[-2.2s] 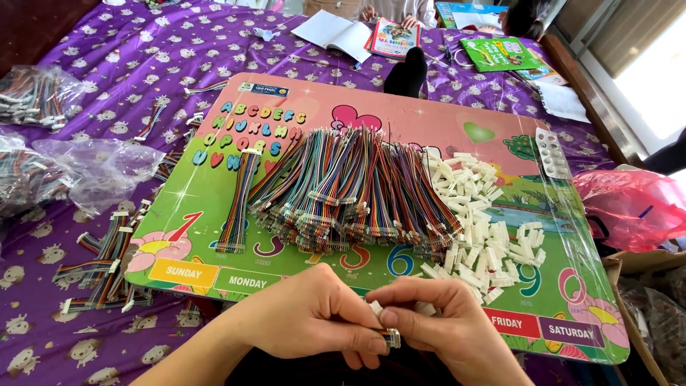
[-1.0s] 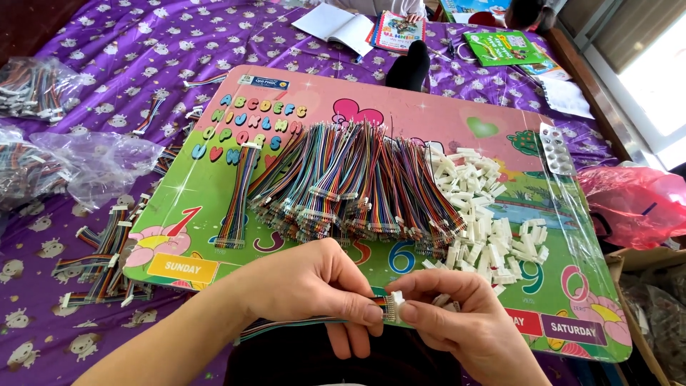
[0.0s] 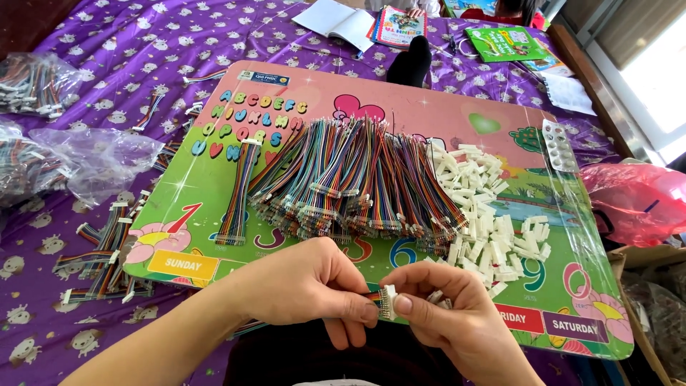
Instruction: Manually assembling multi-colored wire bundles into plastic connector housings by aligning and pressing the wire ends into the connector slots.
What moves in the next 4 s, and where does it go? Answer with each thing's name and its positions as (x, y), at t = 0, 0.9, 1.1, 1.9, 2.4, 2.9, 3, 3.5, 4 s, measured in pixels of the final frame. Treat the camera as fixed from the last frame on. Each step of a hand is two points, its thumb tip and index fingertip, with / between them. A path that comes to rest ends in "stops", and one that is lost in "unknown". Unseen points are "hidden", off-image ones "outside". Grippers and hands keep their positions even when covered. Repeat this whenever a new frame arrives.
rainbow ribbon cable: (311, 313) (309, 316) (307, 313) (337, 287) (337, 290) (337, 285) (341, 287) (348, 303) (307, 291)
white connector housing: (389, 300) (385, 296) (383, 296) (386, 281) (378, 296) stops
handful of white connector housings: (438, 300) (434, 307) (433, 308) (428, 302) (424, 312) (427, 305) stops
left hand: (368, 319)/(369, 331) (368, 312)/(366, 325) (365, 312)/(362, 327) (367, 297)/(362, 316) (360, 306)/(348, 328) (360, 297)/(348, 313) (363, 300)/(348, 319) (358, 292)/(355, 302) (360, 291)/(356, 293)
right hand: (400, 303)/(387, 288) (390, 306)/(384, 293) (388, 310)/(382, 294) (389, 290)/(384, 272) (378, 308)/(373, 296) (386, 297)/(381, 281) stops

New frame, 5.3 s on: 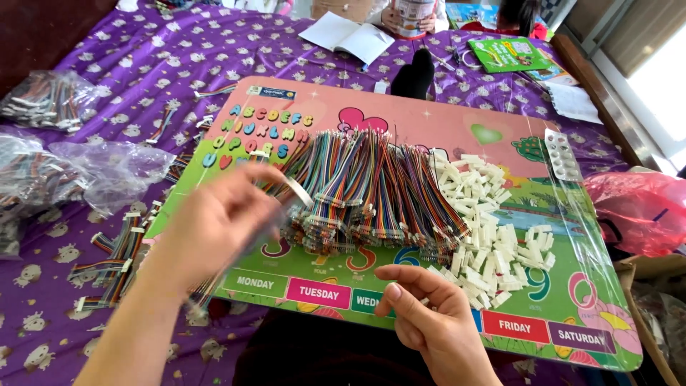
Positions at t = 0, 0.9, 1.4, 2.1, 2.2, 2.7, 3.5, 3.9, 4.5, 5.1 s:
rainbow ribbon cable: (252, 244) (247, 202) stops
white connector housing: (299, 192) (264, 150) stops
rainbow ribbon cable: (341, 169) (330, 154) (386, 213) (362, 238) (355, 246) (369, 325) (369, 294) (366, 283) (366, 300) (355, 299)
white connector housing: hidden hidden hidden hidden hidden hidden hidden hidden (406, 269) (381, 289)
handful of white connector housings: hidden hidden hidden (412, 334) (402, 339) hidden hidden hidden (440, 305) (421, 322)
left hand: (273, 204)/(288, 177) (321, 161)/(316, 157) (381, 283)/(376, 260) (362, 212)/(383, 208) (349, 179)/(375, 182) (416, 308)/(416, 318) (406, 297)/(418, 288) (394, 293)/(404, 292) (381, 312)/(387, 325) (370, 313)/(375, 323)
right hand: (393, 288)/(380, 273) (394, 282)/(375, 273) (399, 290)/(380, 283) (373, 324)/(362, 314) (366, 330)/(356, 327) (417, 275)/(402, 269) (430, 259)/(411, 266) (415, 262)/(397, 265) (427, 280)/(403, 233) (394, 283)/(385, 273)

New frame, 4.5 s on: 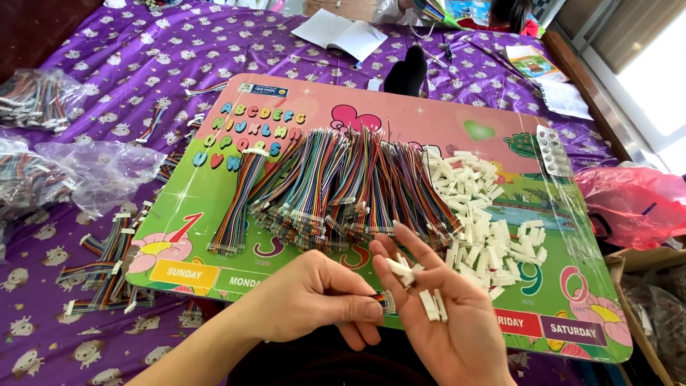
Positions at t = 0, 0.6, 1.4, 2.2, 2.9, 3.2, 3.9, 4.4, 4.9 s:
rainbow ribbon cable: (359, 300) (347, 299) (346, 293) (324, 315) (333, 304) stops
white connector housing: (399, 268) (374, 288) (382, 298) (380, 305) (378, 301) (379, 301) (379, 300) (377, 305) (374, 305)
handful of white connector housings: (432, 305) (414, 321) (412, 334) (404, 305) (419, 306) (422, 305) (420, 309) (417, 307) (418, 315)
left hand: (373, 312)/(380, 324) (362, 313)/(368, 323) (359, 307)/(368, 315) (354, 320)/(352, 334) (355, 320)/(350, 334) (357, 320)/(350, 332) (359, 316)/(345, 331) (345, 320)/(336, 332) (352, 320)/(335, 342)
right hand: (420, 280)/(395, 232) (388, 282)/(379, 272) (385, 301)/(368, 282) (389, 314)/(375, 302) (389, 310)/(376, 298) (392, 307)/(378, 296) (385, 312)/(379, 303) (384, 312)/(379, 303) (381, 318)/(376, 310)

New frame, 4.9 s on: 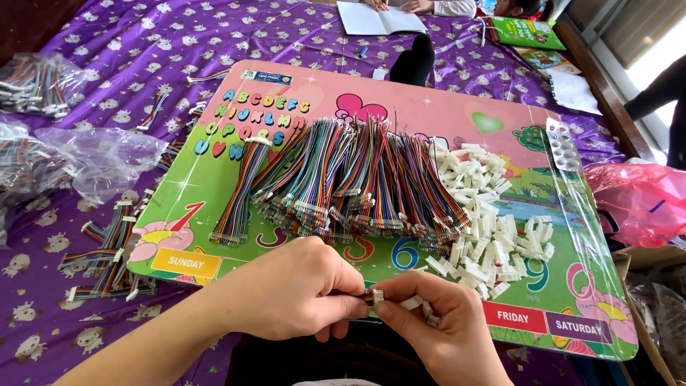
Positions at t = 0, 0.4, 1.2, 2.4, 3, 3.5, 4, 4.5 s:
rainbow ribbon cable: (341, 294) (343, 290) (326, 283) (310, 278) (304, 279) (304, 279) (319, 266) (323, 264)
white connector housing: (377, 297) (378, 295) (387, 288) (384, 293) (385, 287) (384, 286) (398, 274) (399, 275)
handful of white connector housings: (421, 308) (419, 307) (424, 295) (421, 294) (420, 289) (418, 289) (440, 318) (443, 319)
left hand: (356, 312)/(338, 334) (358, 311)/(339, 328) (366, 293)/(362, 295) (356, 283)/(355, 291) (365, 281)/(361, 287) (365, 287)/(348, 292) (378, 310)/(374, 294) (371, 300)/(367, 289)
right hand: (384, 310)/(379, 302) (383, 309)/(382, 303) (393, 297)/(390, 283) (391, 301)/(385, 287) (393, 294)/(385, 281) (391, 292)/(383, 274) (407, 278)/(398, 267) (410, 280)/(400, 266)

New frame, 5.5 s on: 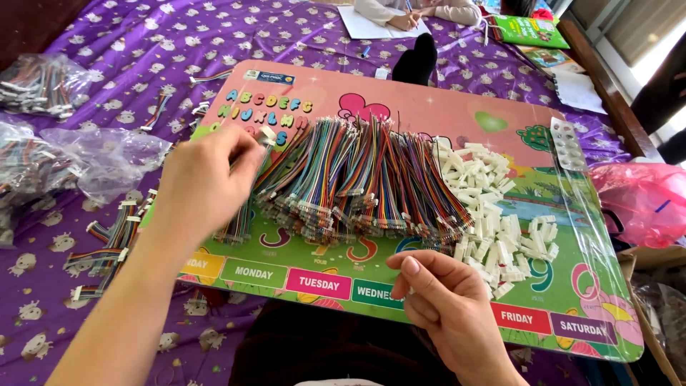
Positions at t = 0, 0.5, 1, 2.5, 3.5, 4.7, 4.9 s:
white connector housing: (266, 136) (282, 143) stops
rainbow ribbon cable: (319, 167) (319, 167) (318, 163) (408, 245) (411, 226) (372, 320) (372, 318)
handful of white connector housings: hidden hidden hidden (444, 321) (433, 327) (481, 276) (480, 285)
left hand: (255, 153)/(248, 161) (337, 211)/(280, 203) (342, 212)/(299, 196) (379, 193)/(401, 186) (422, 247)/(439, 252) (423, 296)/(437, 296) (422, 301)/(435, 298)
right hand: (412, 265)/(391, 262) (407, 266)/(386, 263) (400, 268)/(379, 266) (416, 329)/(399, 323) (397, 320)/(387, 315) (452, 275)/(440, 271) (441, 286)/(435, 280)

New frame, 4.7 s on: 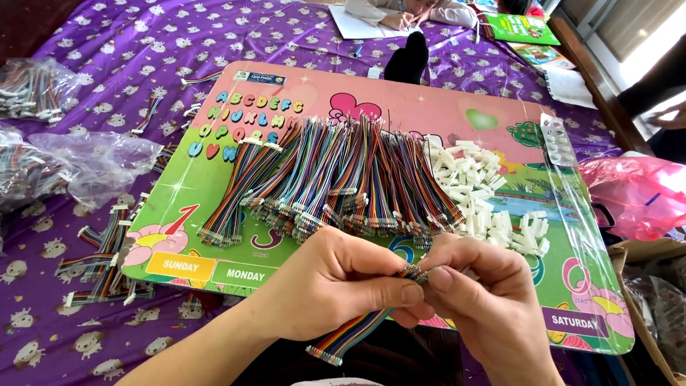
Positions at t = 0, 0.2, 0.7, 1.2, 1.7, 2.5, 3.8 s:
rainbow ribbon cable: (362, 322) (362, 320) (356, 322) (360, 323) (358, 321) (344, 270) (313, 313)
white connector housing: hidden hidden hidden hidden hidden (423, 256) (399, 293)
handful of white connector housings: (469, 276) (469, 284) (463, 283) (453, 270) (451, 304) (446, 296) hidden
left hand: (411, 297)/(426, 296) (411, 301)/(424, 298) (412, 293)/(416, 301) (409, 294)/(416, 301) (407, 300)/(415, 298) (377, 274)/(385, 278) (366, 311)/(366, 321)
right hand: (441, 275)/(430, 271) (431, 287)/(425, 280) (409, 279)/(398, 266) (410, 263)/(405, 271) (415, 264)/(402, 270) (435, 265)/(411, 244) (410, 302)/(400, 282)

